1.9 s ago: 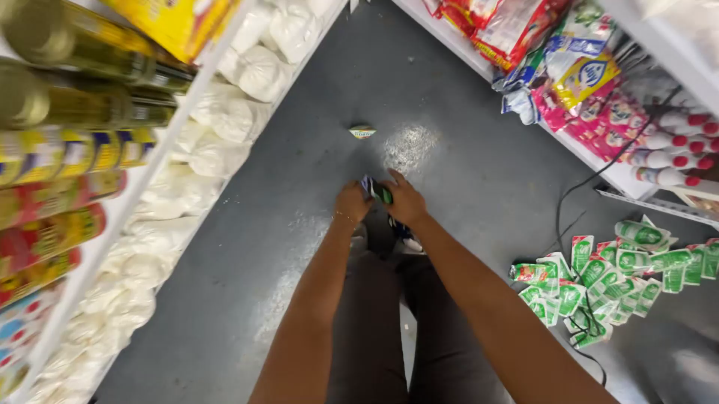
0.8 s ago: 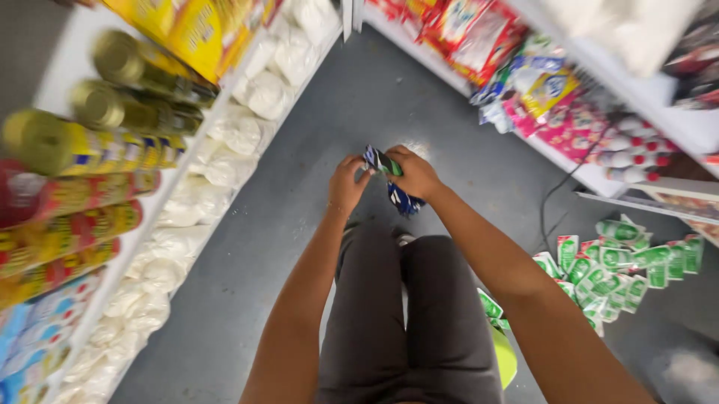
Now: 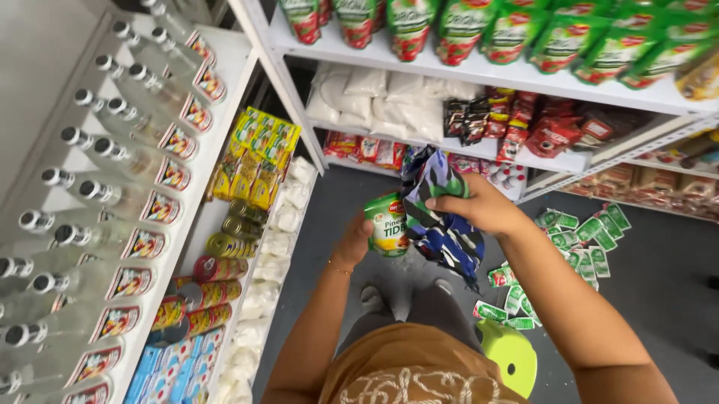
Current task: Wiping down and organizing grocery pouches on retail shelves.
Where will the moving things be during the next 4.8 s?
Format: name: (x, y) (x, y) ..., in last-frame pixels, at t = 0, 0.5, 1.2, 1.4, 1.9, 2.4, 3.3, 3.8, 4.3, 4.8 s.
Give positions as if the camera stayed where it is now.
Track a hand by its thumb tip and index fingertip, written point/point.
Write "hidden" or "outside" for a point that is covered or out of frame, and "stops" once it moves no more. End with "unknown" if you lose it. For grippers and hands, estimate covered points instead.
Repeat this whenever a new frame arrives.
blue camouflage cloth: (443, 219) (500, 172) (654, 157) outside (714, 78) (630, 89) (632, 103) (678, 94) (612, 136) (591, 157)
green pineapple tidbits pouch: (388, 226) (454, 173) (591, 107) (596, 172) (553, 172) (518, 160) (507, 147) (523, 171) (534, 140) (532, 120)
left hand: (368, 222)/(399, 210) (420, 153)/(472, 152) (602, 83)/(655, 43) (600, 134)/(653, 125) (546, 142)/(592, 128) (498, 117)/(536, 142) (487, 119)/(537, 76) (505, 153)/(553, 128) (512, 128)/(569, 102) (503, 96)/(571, 71)
right hand: (433, 209)/(434, 206) (486, 179)/(495, 143) (608, 191)/(647, 141) (715, 129)/outside (644, 121)/(708, 57) (586, 121)/(615, 69) (590, 130)/(628, 74) (619, 127)/(674, 70) (573, 170)/(616, 111) (557, 190)/(592, 136)

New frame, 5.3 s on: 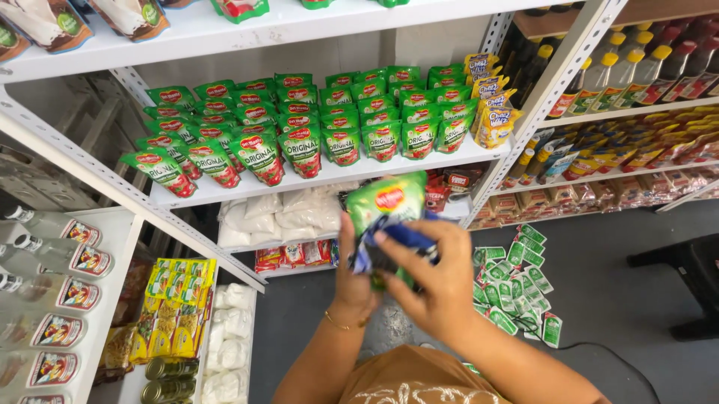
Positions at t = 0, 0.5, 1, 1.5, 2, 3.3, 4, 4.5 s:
blue camouflage cloth: (391, 247) (428, 180) (389, 240) (398, 233) (398, 247) (430, 219) (438, 269) (451, 249)
green pineapple tidbits pouch: (389, 222) (417, 253) (387, 215) (392, 225) (395, 223) (400, 260) (413, 222) (389, 243)
left hand: (337, 219)/(383, 208) (378, 234)/(418, 217) (342, 215)/(392, 222) (354, 245)/(389, 225) (348, 238)/(384, 230) (362, 233)/(406, 225) (366, 241)/(391, 188) (356, 239)/(374, 193)
right hand: (379, 267)/(374, 238) (409, 196)/(411, 165) (380, 258)/(374, 230) (380, 254)/(375, 225) (390, 276)/(384, 237) (419, 241)/(419, 208) (422, 264)/(429, 227) (430, 238)/(444, 219)

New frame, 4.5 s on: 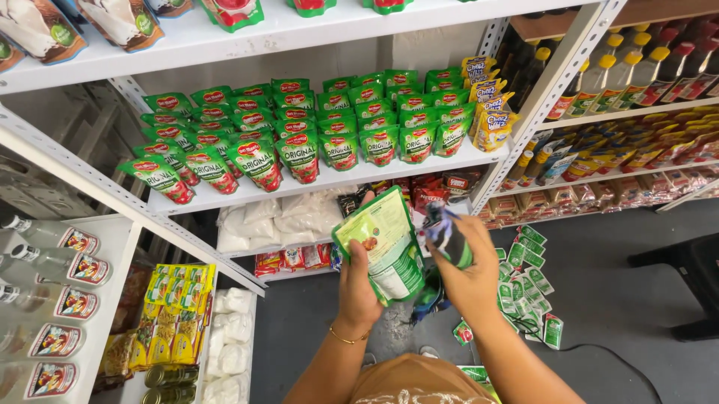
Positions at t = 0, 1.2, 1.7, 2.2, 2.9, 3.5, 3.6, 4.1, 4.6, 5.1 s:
blue camouflage cloth: (444, 252) (396, 297) (401, 290) (421, 257) (415, 287) (421, 247) (444, 228) (398, 266) (388, 281) (397, 270)
green pineapple tidbits pouch: (382, 247) (372, 237) (387, 246) (384, 263) (363, 255) (398, 270) (392, 269) (393, 254) (366, 233) (375, 241)
left hand: (349, 244)/(368, 198) (324, 232)/(368, 196) (336, 234)/(388, 201) (333, 234)/(390, 203) (303, 229)/(362, 197) (349, 263)/(402, 217) (342, 261)/(396, 218) (331, 264)/(396, 212) (306, 239)/(357, 186) (320, 231)/(373, 195)
right hand: (423, 241)/(436, 223) (403, 320)/(377, 297) (410, 312)/(385, 287) (423, 280)/(402, 251) (418, 311)/(396, 283) (416, 277)/(406, 241) (434, 253)/(428, 218) (401, 295)/(383, 259) (394, 309)/(373, 276) (401, 292)/(385, 258)

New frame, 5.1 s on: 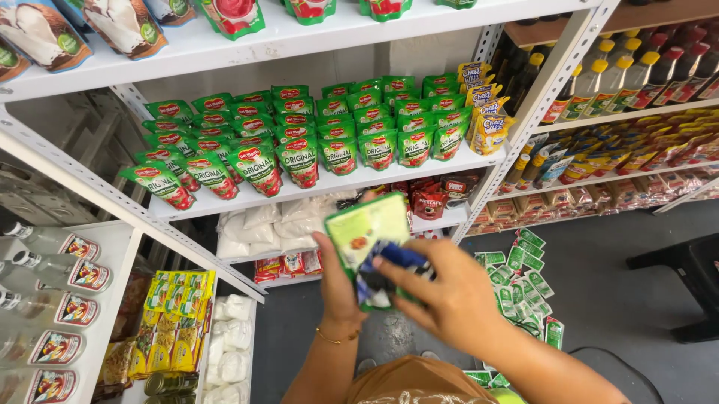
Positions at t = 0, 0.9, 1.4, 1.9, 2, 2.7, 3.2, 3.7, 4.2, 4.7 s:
blue camouflage cloth: (393, 273) (427, 279) (428, 291) (413, 254) (419, 249) (405, 260) (510, 281) (613, 158) (594, 49) (568, 61)
green pineapple tidbits pouch: (371, 245) (399, 245) (361, 249) (372, 245) (376, 248) (377, 242) (439, 212) (560, 66) outside outside
left hand: (316, 235)/(369, 199) (349, 255)/(348, 190) (345, 254)/(359, 213) (346, 253)/(376, 234) (351, 261)/(380, 242) (345, 266)/(380, 241) (417, 212)/(445, 204) (581, 87)/(544, 39) (562, 11)/outside outside
right hand: (397, 295)/(381, 261) (410, 293)/(417, 232) (413, 266)/(410, 247) (394, 244)/(393, 220) (399, 231)/(398, 207) (390, 267)/(388, 237) (471, 241)/(459, 208) (608, 83)/(600, 63) outside (560, 16)/outside

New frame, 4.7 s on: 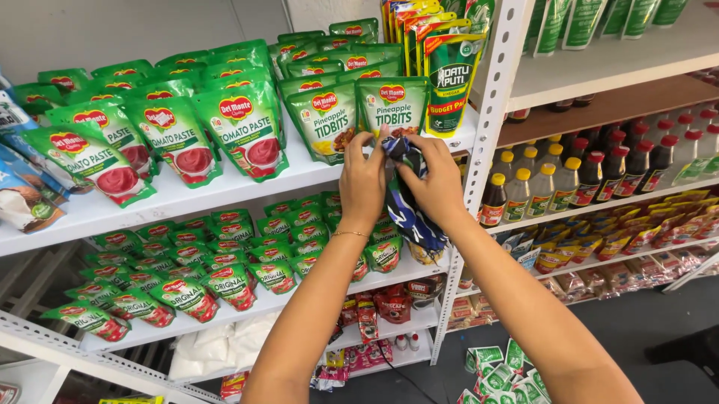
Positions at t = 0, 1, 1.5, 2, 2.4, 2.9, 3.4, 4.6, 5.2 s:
blue camouflage cloth: (411, 202) (420, 201) (422, 205) (419, 209) (396, 270) (355, 353) (255, 403) (114, 344) (41, 267)
left hand: (385, 152)/(388, 127) (357, 158)/(359, 149) (355, 171)/(362, 158) (351, 239)/(351, 219) (309, 385)/(310, 378) outside (231, 373)/(241, 368) (83, 323)/(59, 310) outside
right hand: (398, 166)/(405, 137) (397, 170)/(402, 131) (401, 169)/(406, 132) (408, 185)/(404, 148) (380, 243)/(374, 215) (334, 326)/(326, 304) (239, 380)/(226, 356) (110, 335)/(102, 309) (25, 238)/(28, 222)

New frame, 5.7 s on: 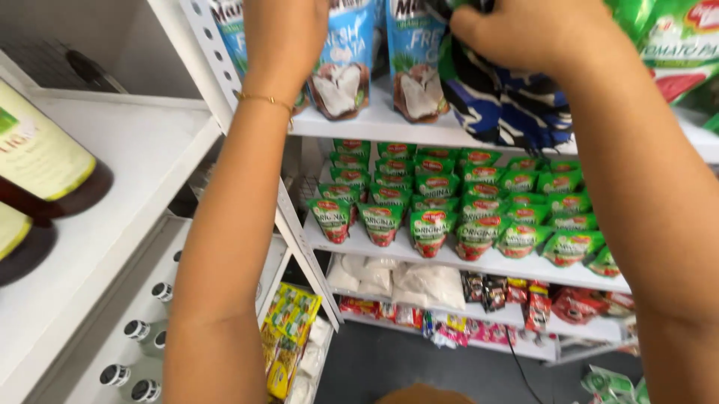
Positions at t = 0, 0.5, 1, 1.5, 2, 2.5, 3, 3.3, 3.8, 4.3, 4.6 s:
blue camouflage cloth: (506, 95) (477, 81) (298, 132) outside outside (57, 218) (494, 31) (596, 20) (576, 31) (502, 33) (385, 67)
blue Coco Mama coconut milk pouch: (342, 56) (319, 72) (69, 205) outside outside hidden hidden hidden hidden hidden hidden
blue Coco Mama coconut milk pouch: (419, 56) (420, 57) (150, 195) outside outside hidden hidden hidden hidden hidden hidden
blue Coco Mama coconut milk pouch: hidden (436, 42) (436, 42) (436, 42) (436, 42) (436, 42) (436, 42) (444, 5) (432, 28) (366, 56) outside
blue Coco Mama coconut milk pouch: hidden (512, 36) (512, 36) (512, 36) (512, 36) (512, 36) (505, 17) (502, 8) (495, 24) (438, 29) (246, 83)
left hand: (340, 24)/outside (303, 16)/outside (33, 121)/outside outside outside outside outside outside outside outside outside
right hand: (462, 16)/(487, 9) (433, 17)/outside (221, 68)/(189, 33) outside outside outside outside outside outside outside outside

